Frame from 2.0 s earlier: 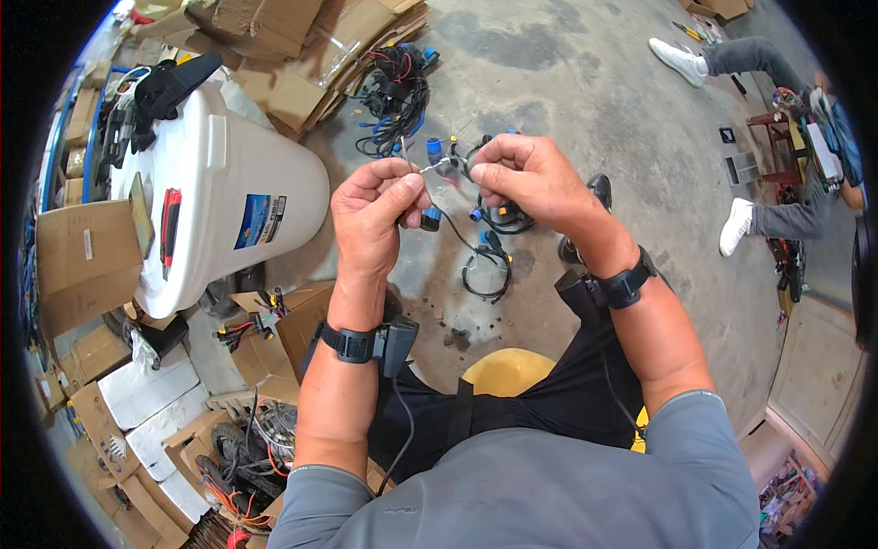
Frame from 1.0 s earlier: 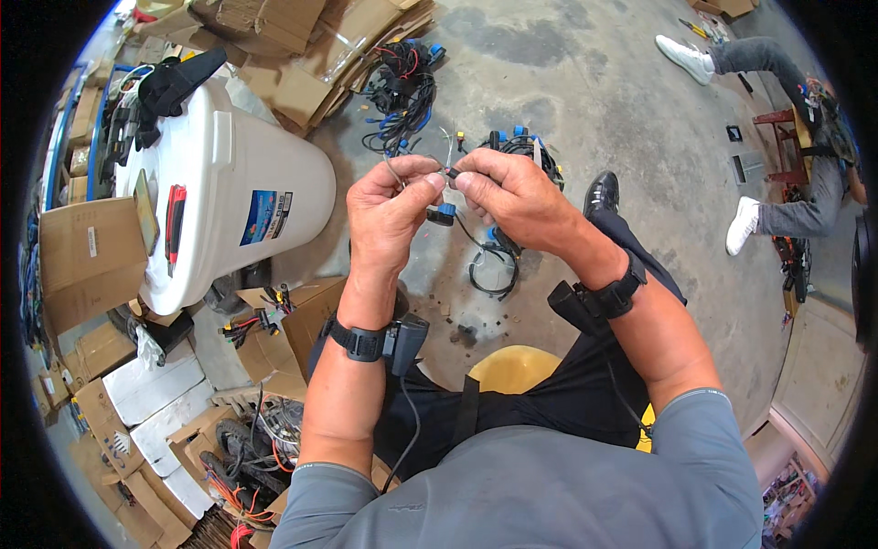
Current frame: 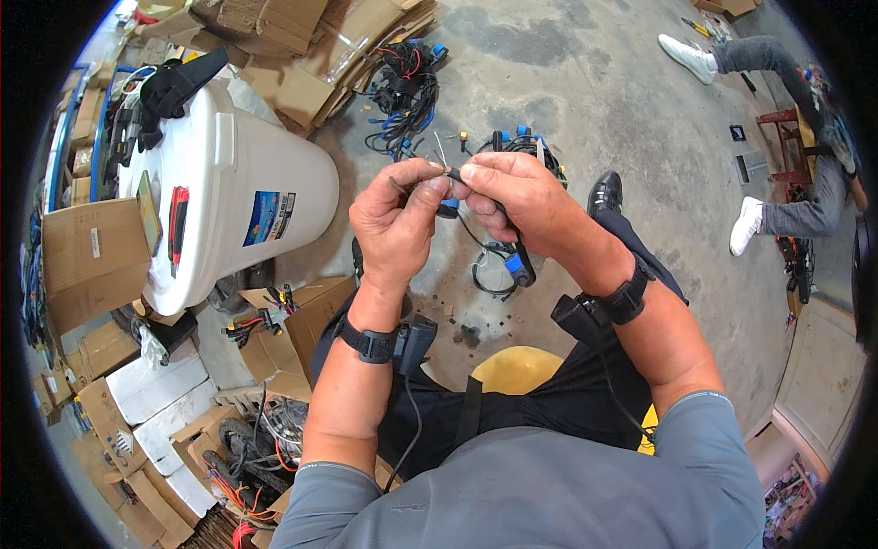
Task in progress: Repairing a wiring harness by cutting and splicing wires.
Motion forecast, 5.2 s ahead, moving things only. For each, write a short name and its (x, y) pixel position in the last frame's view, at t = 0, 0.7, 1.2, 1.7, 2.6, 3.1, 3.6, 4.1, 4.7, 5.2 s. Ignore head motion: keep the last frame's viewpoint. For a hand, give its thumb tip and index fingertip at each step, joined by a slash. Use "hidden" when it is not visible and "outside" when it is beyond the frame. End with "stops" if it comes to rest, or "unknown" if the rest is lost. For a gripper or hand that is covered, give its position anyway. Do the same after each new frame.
short black cable with blue connector: (418, 192) (420, 193) (443, 192) (450, 201) (436, 207) (439, 183) (457, 187) (433, 214) (424, 223) (368, 240)
short black cable with blue connector: (516, 236) (518, 221) (485, 180) (490, 183) (505, 185) (513, 195) (512, 183) (517, 182) (513, 183) (633, 155)
left hand: (440, 182)/(437, 169) (450, 187)/(442, 173) (437, 183)/(444, 183) (440, 191)/(445, 193) (445, 195)/(440, 152) (432, 185)/(429, 156) (451, 198)/(460, 188) (431, 187)/(449, 175) (424, 175)/(433, 174) (331, 200)/(341, 200)
right hand: (467, 169)/(463, 196) (473, 170)/(472, 195) (471, 179)/(468, 183) (470, 188)/(470, 190) (484, 160)/(487, 175) (489, 145)/(486, 170) (488, 144)/(479, 157) (487, 142)/(479, 158) (480, 155)/(473, 154) (597, 92)/(588, 98)

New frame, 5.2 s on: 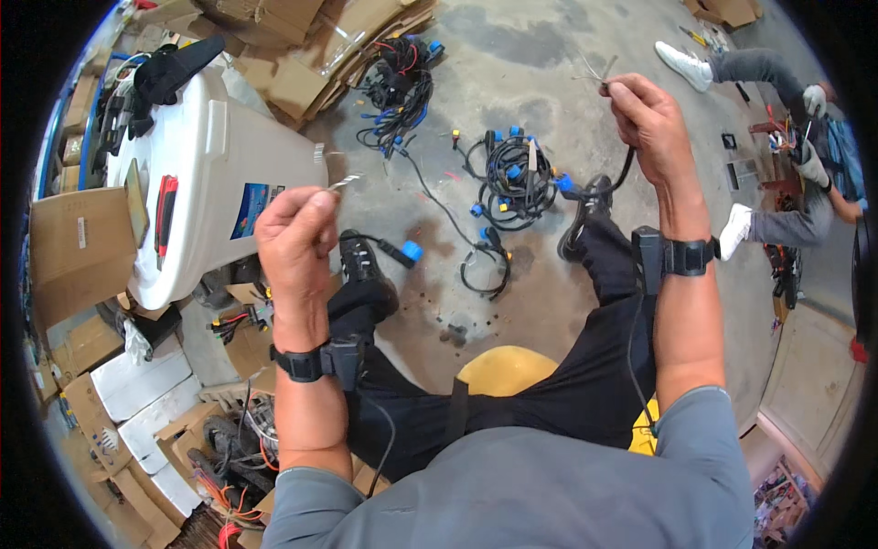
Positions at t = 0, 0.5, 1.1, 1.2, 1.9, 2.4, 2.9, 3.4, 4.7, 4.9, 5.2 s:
short black cable with blue connector: (359, 237) (379, 229) (416, 214) (414, 215) (418, 203) (423, 171) (410, 171) (404, 187) (405, 197) stops
short black cable with blue connector: (628, 159) (576, 201) (518, 195) (517, 196) (517, 189) (514, 194) (509, 186) (506, 183) (496, 190) (504, 197) (516, 204)
left hand: (323, 195)/(333, 195) (358, 169)/(367, 171) (413, 160)/(416, 159) (416, 163)/(417, 158) (418, 165)/(429, 144) (429, 168)/(437, 149) (423, 164)/(426, 150) (436, 170)/(433, 147) (433, 174)/(430, 160) (429, 177)/(428, 164) (430, 184)/(431, 170)
right hand: (596, 96)/(586, 101) (523, 124)/(515, 136) (479, 163)/(475, 167) (478, 164)/(474, 167) (492, 149)/(488, 148) (490, 158)/(489, 156) (494, 159)/(474, 131) (475, 158)/(470, 150) (476, 139)/(471, 162) (466, 142)/(469, 172) (465, 166)/(467, 183)

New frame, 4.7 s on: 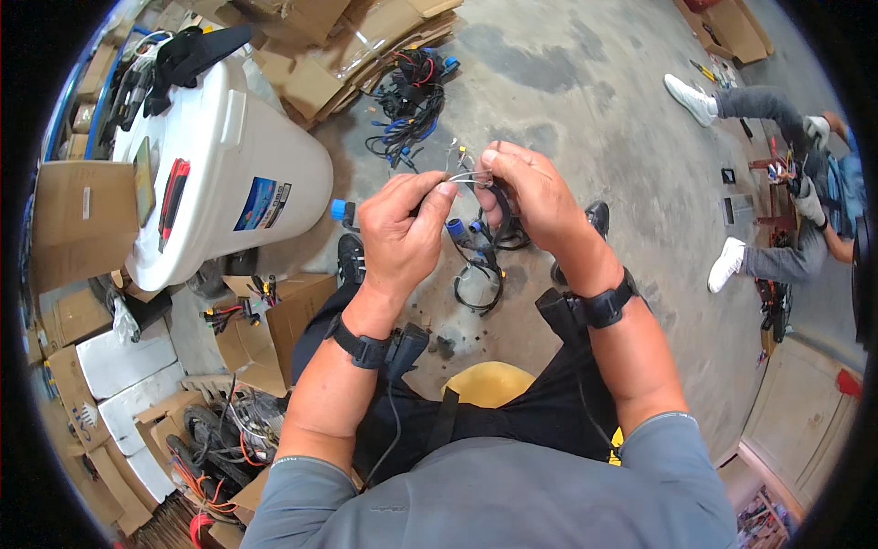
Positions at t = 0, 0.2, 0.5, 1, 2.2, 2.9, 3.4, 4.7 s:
short black cable with blue connector: (417, 207) (416, 207) (414, 213) (414, 216) (359, 205) (415, 225) (421, 223) (418, 218)
short black cable with blue connector: (503, 209) (511, 217) (522, 224) (505, 193) (521, 248) (506, 233) (506, 233) (508, 213)
left hand: (446, 188)/(444, 175) (442, 190)/(442, 178) (443, 197)/(444, 184) (448, 199)/(446, 197) (459, 225)/(459, 220) (442, 212)/(441, 214) (450, 210)/(448, 212) (448, 208)/(446, 210)
right hand: (490, 159)/(483, 180) (481, 161)/(481, 189) (478, 184)/(478, 200) (471, 205)/(482, 195) (491, 221)/(483, 250) (482, 207)/(480, 215) (485, 200)/(483, 216) (494, 213)/(486, 215)

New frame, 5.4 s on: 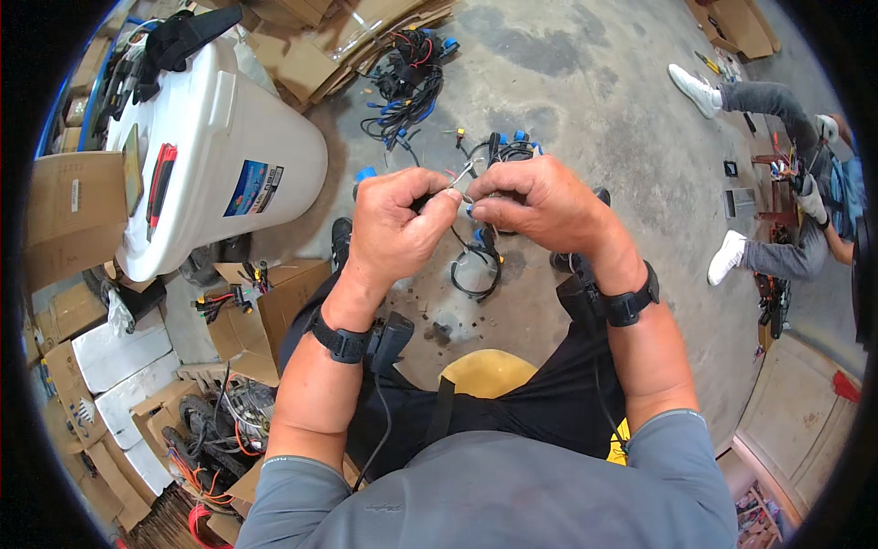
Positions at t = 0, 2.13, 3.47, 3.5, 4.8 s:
short black cable with blue connector: (418, 203) (409, 193) (405, 216) (405, 217) (423, 185)
short black cable with blue connector: (508, 198) (504, 199) (486, 257) (486, 257) (495, 201)
left hand: (450, 193)/(446, 199) (438, 185)/(442, 192) (435, 227)/(437, 226) (435, 227)/(437, 226) (438, 185)/(435, 192)
right hand: (481, 215)/(479, 201) (494, 177)/(485, 141) (480, 242)/(460, 257) (479, 243)/(461, 257) (478, 206)/(484, 197)

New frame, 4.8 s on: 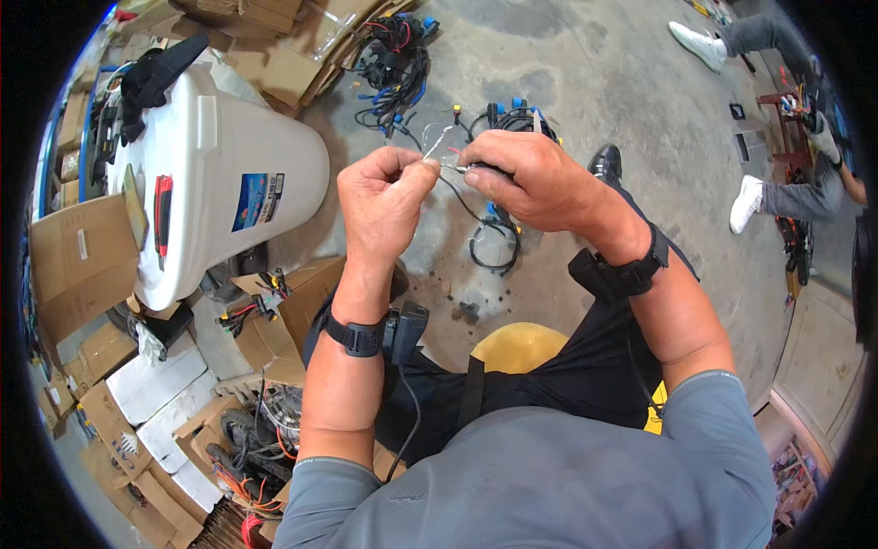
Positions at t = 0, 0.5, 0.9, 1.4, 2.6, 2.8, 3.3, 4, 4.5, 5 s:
short black cable with blue connector: (416, 166) (424, 165) (433, 188) (432, 192) (433, 158) (435, 159) (427, 154) (440, 162) stops
short black cable with blue connector: (491, 170) (494, 173) (501, 189) (510, 198) (495, 163) (494, 165) (505, 158) (496, 165) (498, 190) (493, 185)
left hand: (431, 164)/(430, 171) (432, 167)/(437, 170) (437, 167)/(444, 150) (440, 163)/(442, 154) (431, 150)/(436, 152) (431, 151)/(436, 153) (422, 145)/(423, 138) (438, 153)/(438, 150) stops
right hand: (474, 179)/(479, 168) (479, 170)/(485, 164) (485, 167)/(488, 179) (481, 179)/(484, 198) (482, 164)/(495, 159) (479, 170)/(489, 166) (498, 167)/(466, 147) (476, 181)/(471, 160) (474, 146)/(479, 173) (472, 145)/(476, 163)

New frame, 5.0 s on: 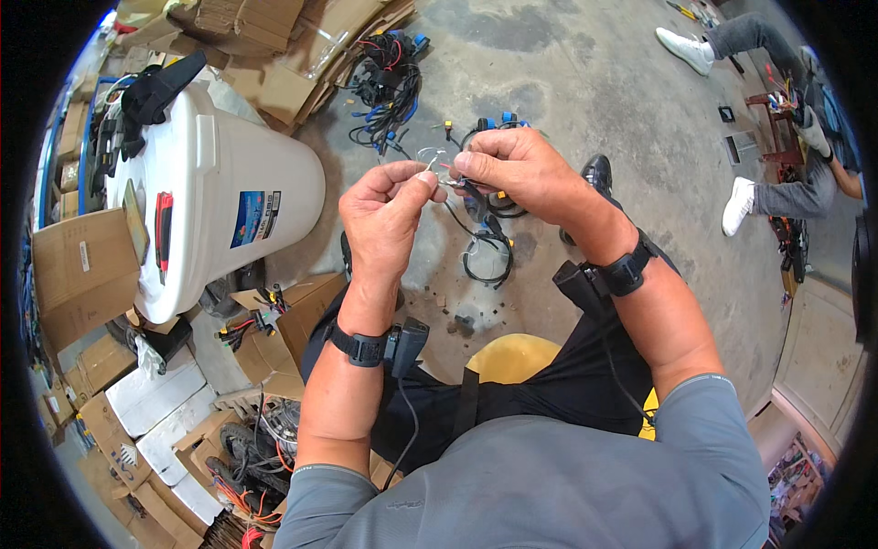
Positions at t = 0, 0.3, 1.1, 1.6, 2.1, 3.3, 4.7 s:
short black cable with blue connector: (434, 181) (429, 179) (421, 179) (436, 192) (445, 202) stops
short black cable with blue connector: (480, 202) (482, 192) (479, 185) (483, 206) (485, 211) (490, 213) (494, 217)
left hand: (427, 175)/(427, 167) (423, 173)/(423, 166) (415, 173)/(423, 167) (423, 193)/(437, 179) (442, 202)/(453, 199) (447, 190)/(449, 186) (452, 194)/(451, 187)
right hand: (458, 163)/(464, 180) (459, 175)/(451, 177) (458, 181)/(455, 183) (467, 199)/(457, 177) (473, 215)/(475, 206) (464, 188)/(464, 193) (468, 209)/(465, 205)

